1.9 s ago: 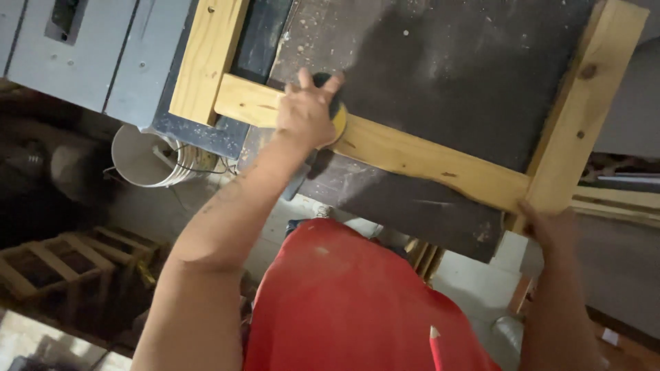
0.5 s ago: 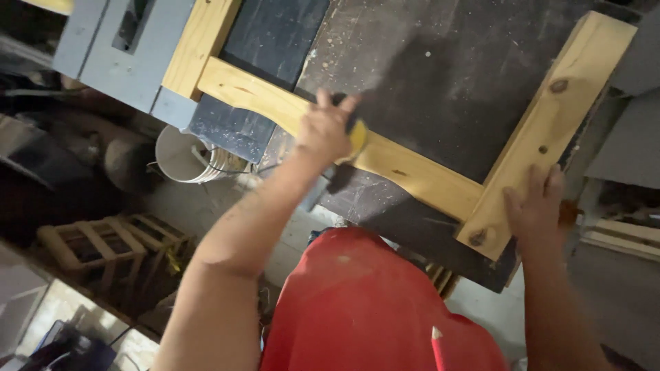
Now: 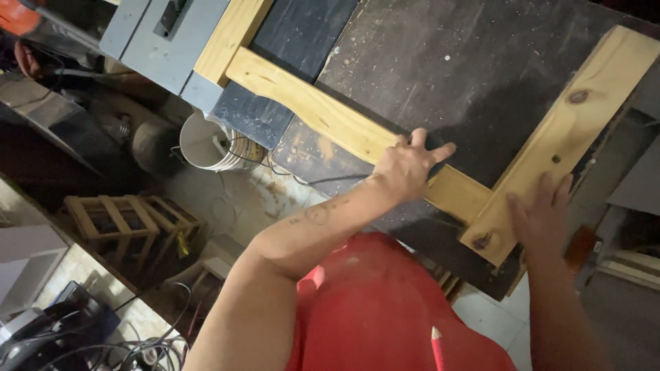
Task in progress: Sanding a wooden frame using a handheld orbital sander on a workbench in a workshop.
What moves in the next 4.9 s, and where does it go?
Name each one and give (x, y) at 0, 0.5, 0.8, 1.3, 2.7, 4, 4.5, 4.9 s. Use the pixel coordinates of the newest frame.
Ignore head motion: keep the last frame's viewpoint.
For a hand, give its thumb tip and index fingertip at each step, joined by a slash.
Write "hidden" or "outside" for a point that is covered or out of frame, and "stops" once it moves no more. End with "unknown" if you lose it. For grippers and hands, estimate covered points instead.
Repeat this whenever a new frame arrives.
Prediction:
yellow and black orbital sander: (418, 165) (318, 117) (308, 102) (403, 138) (481, 189) (386, 160) (386, 149) (447, 180)
pine wooden frame: (353, 134) (367, 142) (365, 139) (354, 131) (384, 143) (372, 141) stops
left hand: (421, 177)/(454, 143) (319, 119)/(334, 85) (313, 96)/(316, 58) (401, 147)/(421, 111) (474, 202)/(504, 167) (385, 168)/(396, 127) (388, 157)/(394, 118) (442, 196)/(466, 157)
right hand: (512, 196)/(548, 174) (504, 192)/(546, 174) (505, 190)/(549, 173) (525, 192)/(542, 174) (532, 192)/(553, 173) (530, 192)/(543, 174) stops

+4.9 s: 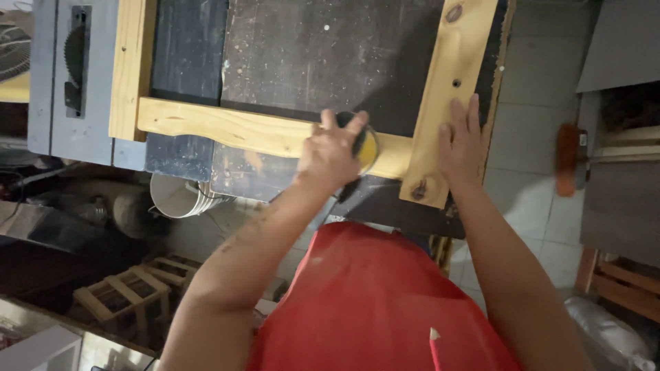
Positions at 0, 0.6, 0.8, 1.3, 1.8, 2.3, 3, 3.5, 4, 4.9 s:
yellow and black orbital sander: (354, 146) (320, 148) (269, 144) (215, 125) (305, 130) (264, 136) (184, 113) (246, 122) (332, 137) (377, 149)
left hand: (356, 164)/(362, 118) (332, 152)/(326, 112) (271, 149)/(266, 104) (213, 122)/(202, 88) (310, 131)/(315, 93) (268, 136)/(274, 102) (184, 115)/(181, 75) (249, 136)/(251, 92) (331, 153)/(342, 109) (377, 166)/(390, 121)

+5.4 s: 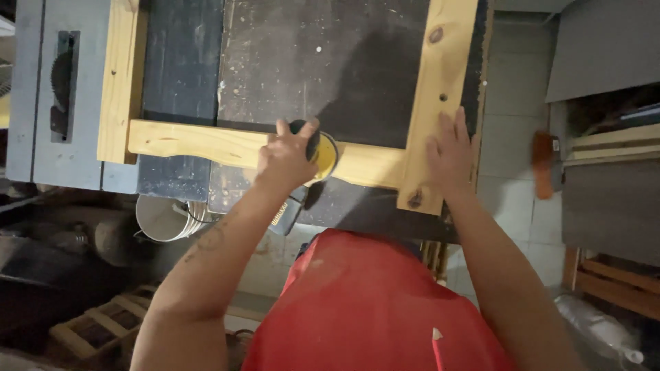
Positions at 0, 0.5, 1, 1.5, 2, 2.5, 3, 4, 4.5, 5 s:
yellow and black orbital sander: (311, 155) (232, 143) (200, 140) (257, 149) (264, 156) (199, 155) (266, 167) (229, 147) (317, 148) (363, 154)
left hand: (313, 166)/(313, 125) (234, 139)/(222, 104) (201, 139)/(187, 103) (257, 159)/(261, 121) (261, 161)/(271, 125) (198, 155)/(188, 120) (280, 178)/(260, 143) (229, 146)/(220, 109) (317, 158)/(322, 118) (365, 170)/(375, 127)
right hand: (432, 137)/(443, 116) (435, 137)/(447, 113) (435, 136)/(447, 112) (433, 138)/(445, 113) (435, 138)/(446, 115) (432, 139)/(443, 114) (413, 145)/(434, 115) (419, 146)/(437, 116) (423, 142)/(435, 119) (421, 140)/(432, 115)

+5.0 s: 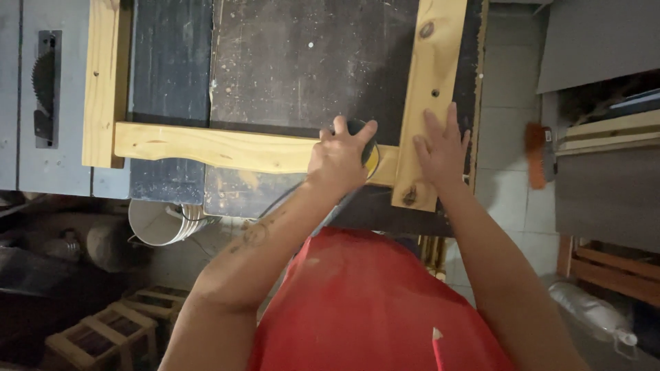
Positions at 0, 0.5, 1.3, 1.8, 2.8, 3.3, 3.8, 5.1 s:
yellow and black orbital sander: (359, 154) (377, 154) (375, 162) (313, 151) (175, 140) (192, 142) (256, 158) (134, 142)
left hand: (362, 169)/(371, 126) (377, 169)/(389, 126) (375, 180)/(389, 137) (313, 163)/(316, 121) (172, 133)/(154, 103) (185, 134)/(172, 103) (251, 154)/(247, 117) (123, 140)/(117, 105)
right hand: (416, 137)/(427, 112) (417, 136)/(427, 111) (416, 137)/(426, 112) (418, 135)/(427, 112) (416, 138)/(427, 118) (420, 139)/(434, 114) (395, 146)/(438, 114) (398, 142)/(429, 112)

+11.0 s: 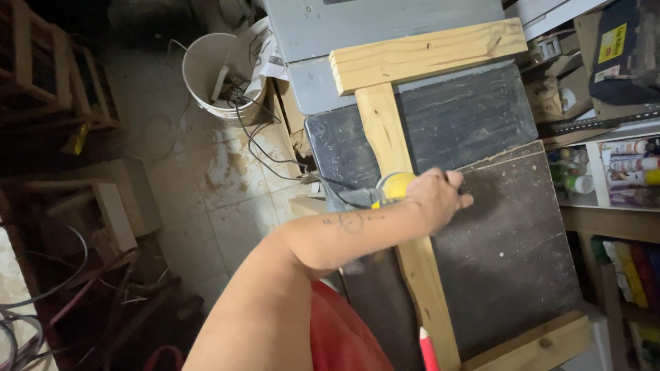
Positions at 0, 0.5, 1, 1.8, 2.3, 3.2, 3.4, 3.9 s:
yellow and black orbital sander: (400, 192) (374, 122) (387, 119) (417, 236) (406, 162) (425, 235) (434, 276) (415, 217)
left hand: (455, 204)/(463, 205) (416, 140)/(444, 111) (424, 132)/(451, 102) (436, 272)/(482, 254) (423, 160)/(452, 138) (439, 243)/(459, 213) (431, 293)/(467, 273) (412, 228)/(437, 201)

